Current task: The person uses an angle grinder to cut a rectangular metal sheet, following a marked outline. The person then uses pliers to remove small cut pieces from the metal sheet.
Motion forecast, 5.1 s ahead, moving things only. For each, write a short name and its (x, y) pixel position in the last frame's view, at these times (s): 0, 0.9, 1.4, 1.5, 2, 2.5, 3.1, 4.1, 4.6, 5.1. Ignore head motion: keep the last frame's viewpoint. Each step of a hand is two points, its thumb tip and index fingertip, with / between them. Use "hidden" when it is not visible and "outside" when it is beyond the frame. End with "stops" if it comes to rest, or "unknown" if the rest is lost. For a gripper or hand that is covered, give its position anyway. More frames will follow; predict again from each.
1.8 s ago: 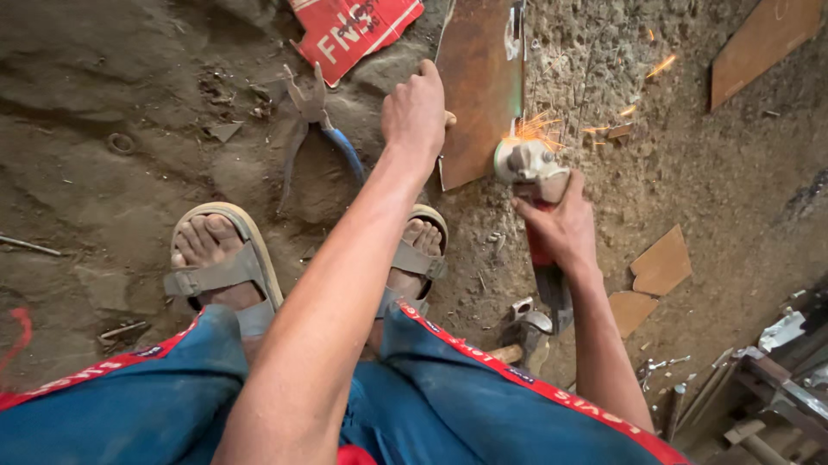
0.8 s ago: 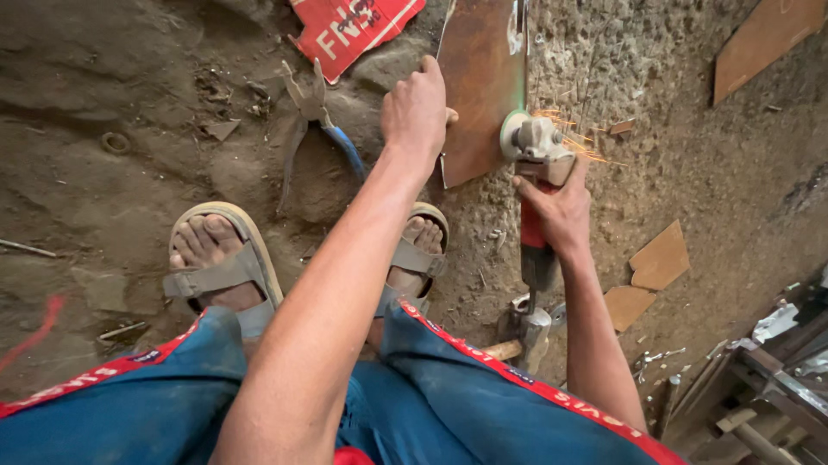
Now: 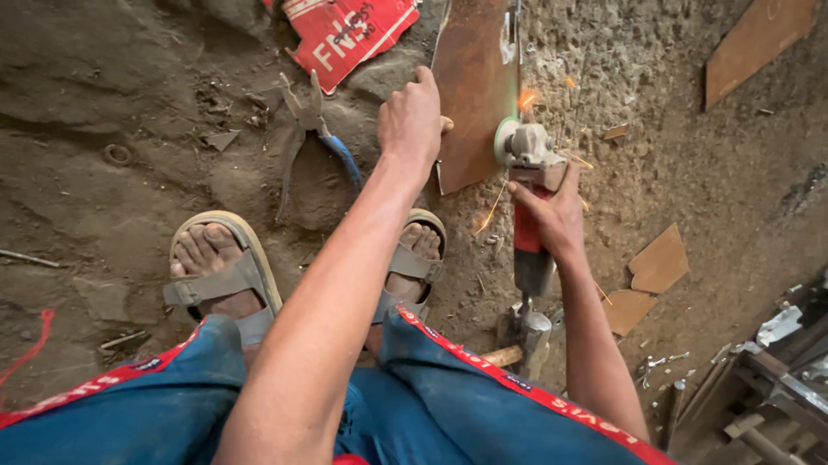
red angle grinder: (530, 211) (529, 256) (528, 332) (538, 341) (539, 310) (547, 277) (552, 273) (563, 217) (570, 213) (568, 207)
rusty metal sheet with two slots: (476, 93) (461, 93) (624, 124) (551, 148) (460, 161) (469, 164) (473, 165) (476, 159) stops
left hand: (446, 118)/(421, 83) (451, 125)/(424, 90) (648, 145)/(665, 136) (600, 166)/(636, 169) (478, 148)/(467, 127) (489, 168)/(483, 140) (488, 167)/(481, 137) (487, 165)/(485, 136) (500, 170)/(499, 144) (493, 169)/(490, 143)
right hand: (515, 188)/(553, 165) (509, 230)/(539, 204) (546, 310)/(547, 298) (558, 322)/(561, 313) (556, 282)/(560, 271) (530, 255)/(568, 234) (540, 256)/(570, 230) (541, 226)/(595, 205) (552, 222)/(607, 202) (544, 217)/(603, 196)

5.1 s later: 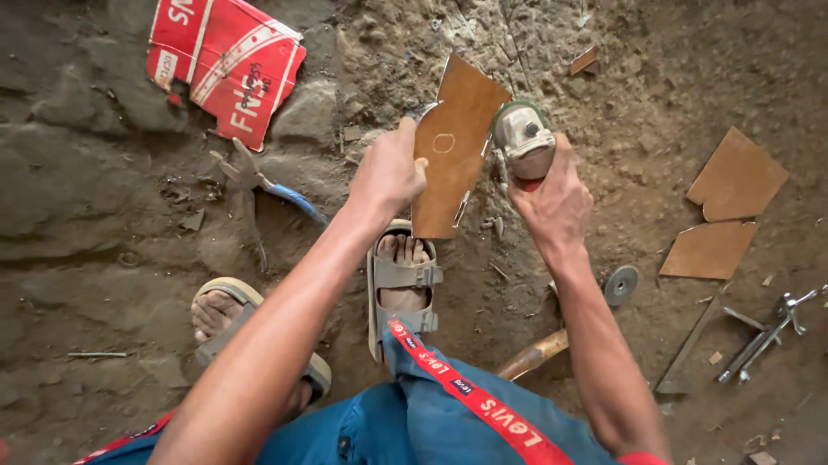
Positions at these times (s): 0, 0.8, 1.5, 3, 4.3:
red angle grinder: (528, 160) (541, 230) (501, 278) stops
rusty metal sheet with two slots: (455, 145) (450, 144) (366, 32) outside outside
rusty metal sheet with chalk outline: (708, 251) (708, 251) (708, 251) (708, 251) (416, 139)
left hand: (423, 163)/(407, 141) (410, 141)/(400, 117) outside (246, 273)/(249, 263) (347, 132)/(347, 128)
right hand: (511, 180)/(558, 132) (528, 221)/(567, 188) (506, 287)/(481, 278) (675, 235)/(656, 237) (453, 236)/(441, 219)

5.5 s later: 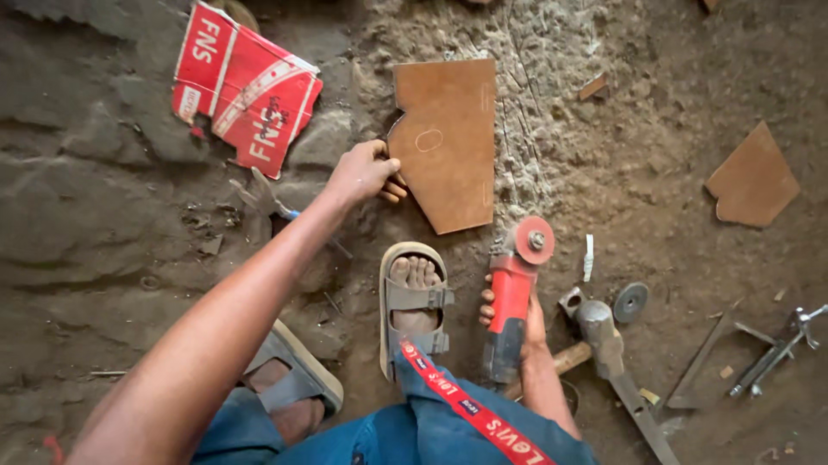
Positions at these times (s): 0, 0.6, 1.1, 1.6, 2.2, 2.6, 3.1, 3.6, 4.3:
red angle grinder: (512, 297) (531, 317) (554, 313) (581, 286) (563, 204) (551, 198) stops
rusty metal sheet with chalk outline: (448, 142) (444, 145) (450, 123) (461, 113) (466, 96) (473, 109) (477, 115) stops
left hand: (396, 161)/(398, 165) (401, 165)/(386, 158) (416, 157)/(409, 154) (460, 173)/(446, 76) (445, 116)/(455, 65) (448, 121)/(460, 63) (456, 135)/(459, 68) (459, 154)/(462, 77) (450, 138)/(461, 76)
right hand: (533, 279)/(489, 278) (572, 310)/(509, 298) (557, 319)/(539, 292) (576, 285)/(577, 266) (544, 204)/(574, 176) (533, 196)/(561, 172) stops

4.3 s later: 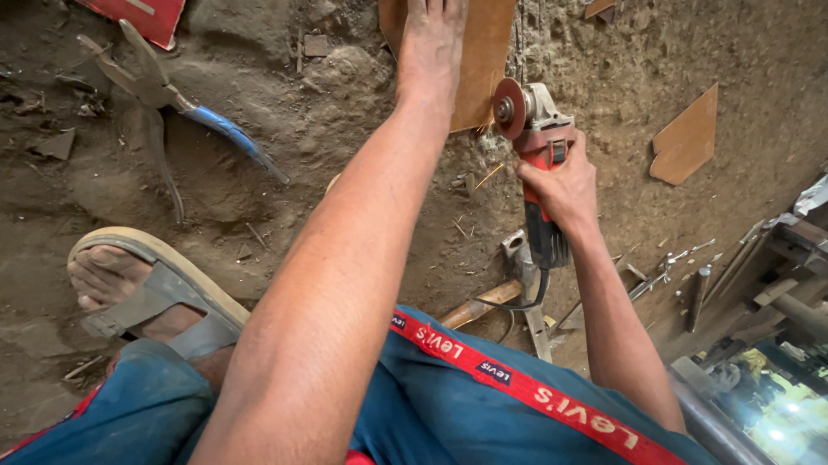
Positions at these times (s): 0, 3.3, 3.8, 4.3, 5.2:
red angle grinder: (541, 172) (551, 157) (555, 160) (557, 143) (543, 179)
right hand: (521, 164)/(556, 140) (529, 155)/(564, 132) (533, 153)/(570, 127) (532, 142)/(573, 116) (525, 161)/(557, 143)

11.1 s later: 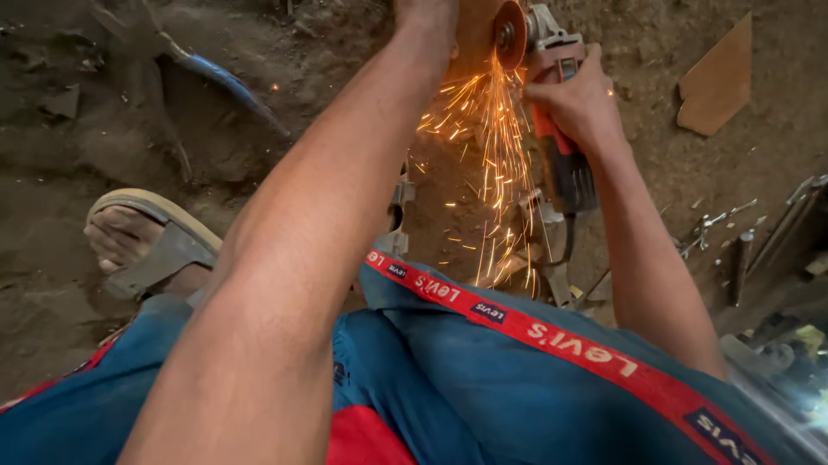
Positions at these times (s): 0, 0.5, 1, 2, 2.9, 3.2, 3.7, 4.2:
red angle grinder: (554, 106) (570, 119) (528, 239) (531, 234) (560, 120) (551, 113) (548, 105) (548, 97)
rusty metal sheet with chalk outline: hidden hidden outside (459, 1) (455, 65) (452, 62) (451, 53) (455, 47)
right hand: (530, 88)/(576, 58) (545, 83)/(577, 55) (522, 217)/(545, 207) (526, 212)/(542, 194) (537, 101)/(576, 72) (528, 92)/(568, 64) (524, 83)/(559, 53) (522, 80)/(557, 54)

